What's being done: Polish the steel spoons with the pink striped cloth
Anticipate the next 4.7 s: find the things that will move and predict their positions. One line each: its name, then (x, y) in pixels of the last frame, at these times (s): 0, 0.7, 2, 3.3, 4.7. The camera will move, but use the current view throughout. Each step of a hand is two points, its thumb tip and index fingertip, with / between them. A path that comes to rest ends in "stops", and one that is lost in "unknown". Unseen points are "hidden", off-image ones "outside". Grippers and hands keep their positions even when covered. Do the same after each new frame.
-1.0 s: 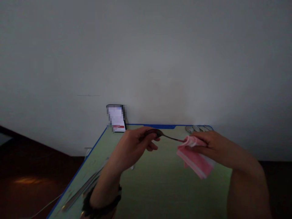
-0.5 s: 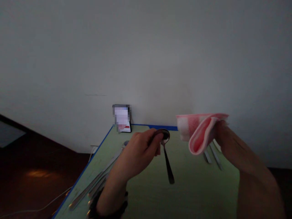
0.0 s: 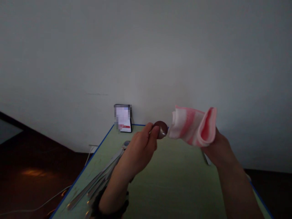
pink striped cloth: (191, 127) (180, 119) (180, 128) (187, 123) (184, 128)
short steel spoon: (166, 131) (174, 131) (183, 134) (177, 140) (187, 133)
left hand: (158, 131)/(158, 138) (168, 133)/(165, 147) (178, 147)/(175, 160) (171, 149)/(160, 161) (182, 160)/(175, 173)

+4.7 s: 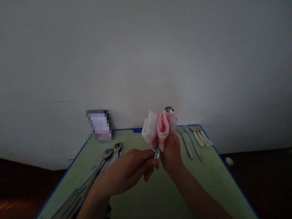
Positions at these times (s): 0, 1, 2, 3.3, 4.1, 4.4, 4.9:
pink striped cloth: (160, 129) (158, 179) (169, 169) (165, 169) (172, 175) (169, 167) (185, 155)
short steel spoon: (163, 134) hidden (158, 156) (150, 156) (156, 160) (150, 157) (161, 140)
left hand: (157, 163)/(151, 177) (153, 165)/(150, 169) (159, 156)/(152, 161) (147, 152)/(145, 157) (160, 163)/(150, 168) (148, 152)/(140, 165) (138, 145)/(144, 136)
right hand: (163, 126)/(158, 136) (156, 170)/(159, 175) (163, 163)/(164, 169) (156, 161)/(166, 167) (161, 169)/(168, 174) (161, 164)/(168, 168) (179, 148)/(180, 155)

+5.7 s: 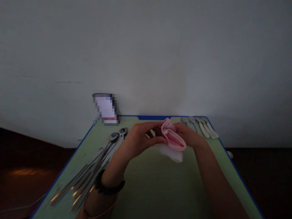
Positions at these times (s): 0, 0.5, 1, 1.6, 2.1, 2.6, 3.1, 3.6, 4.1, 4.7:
pink striped cloth: (172, 140) (160, 139) (163, 151) (157, 148) (157, 147) (157, 148) (159, 153) (162, 153) (160, 147) (162, 154)
short steel spoon: (165, 135) (158, 134) (151, 133) (157, 141) (155, 138) (160, 147) (152, 137) (166, 155) (164, 147) (153, 138)
left hand: (167, 142)/(168, 126) (153, 138)/(154, 121) (143, 131)/(143, 115) (158, 131)/(158, 128) (153, 124)/(156, 126) (157, 131)/(159, 132) (148, 121)/(149, 124) (157, 130)/(155, 138) (161, 134)/(160, 136) (153, 125)/(155, 129)
right hand: (163, 137)/(167, 142) (154, 135)/(153, 140) (158, 144)/(157, 147) (158, 141)/(154, 143) (156, 142)/(154, 143) (156, 141)/(157, 148) (158, 147)/(154, 149) (160, 146)/(161, 152) (160, 140)/(159, 145) (161, 148)/(158, 150)

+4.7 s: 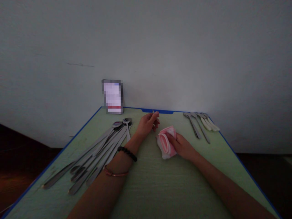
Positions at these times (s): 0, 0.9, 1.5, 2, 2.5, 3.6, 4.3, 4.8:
pink striped cloth: (167, 142) (171, 135) (171, 136) (171, 137) (171, 137) (171, 137) (168, 139) (157, 138)
short steel spoon: (159, 126) (176, 130) (198, 119) (192, 120) (192, 120) (192, 121) (193, 125) (193, 125)
left hand: (159, 113)/(159, 119) (175, 109)/(175, 107) (180, 137)/(180, 135) (180, 137)/(179, 134) (179, 137)/(179, 134) (180, 137)/(179, 134) (175, 135)/(174, 137) (142, 123)/(138, 125)
right hand: (168, 135)/(163, 139) (184, 135)/(174, 139) (203, 124)/(200, 120) (198, 125)/(193, 121) (194, 123)/(191, 122) (194, 124)/(195, 126) (180, 130)/(178, 122) (165, 140)/(161, 133)

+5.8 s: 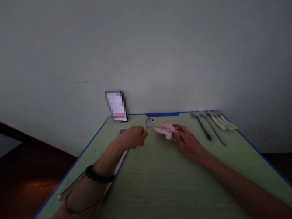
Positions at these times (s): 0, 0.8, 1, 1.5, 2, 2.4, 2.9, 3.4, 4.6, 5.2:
pink striped cloth: (167, 131) (172, 135) (175, 132) (177, 126) (171, 138) (169, 138) (171, 144) (172, 141) (179, 126) (174, 132)
short steel spoon: (145, 131) (154, 126) (155, 128) (159, 130) (164, 139) (163, 139) (166, 141) (167, 141) (169, 129) (169, 142)
left hand: (147, 134)/(143, 142) (156, 136)/(157, 140) (158, 138)/(159, 141) (160, 139)/(161, 142) (164, 145)/(168, 146) (163, 145)/(167, 147) (165, 148)/(170, 148) (164, 148)/(167, 150) (161, 143)/(158, 154) (168, 155)/(163, 162)
right hand: (175, 136)/(169, 131) (181, 128)/(175, 129) (186, 124)/(179, 125) (190, 120)/(179, 116) (174, 135)/(175, 126) (176, 131)/(172, 135) (171, 141)/(170, 139) (174, 133)/(175, 139) (190, 122)/(179, 122) (180, 127)/(174, 132)

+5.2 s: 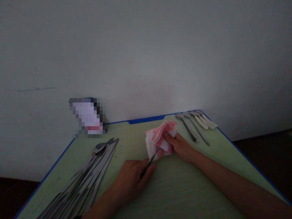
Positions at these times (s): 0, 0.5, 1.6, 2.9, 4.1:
pink striped cloth: (160, 139) (161, 141) (162, 136) (156, 135) (157, 133)
short steel spoon: (152, 158) (149, 152) (150, 146) (152, 150) (156, 154)
left hand: (155, 167)/(150, 176) (146, 156)/(146, 150) (145, 154)/(148, 148) (147, 165)/(151, 172) (156, 185)/(162, 174)
right hand: (165, 134)/(160, 139) (165, 145)/(160, 139) (165, 133)/(162, 132) (158, 130)/(162, 144) (161, 128)/(160, 138)

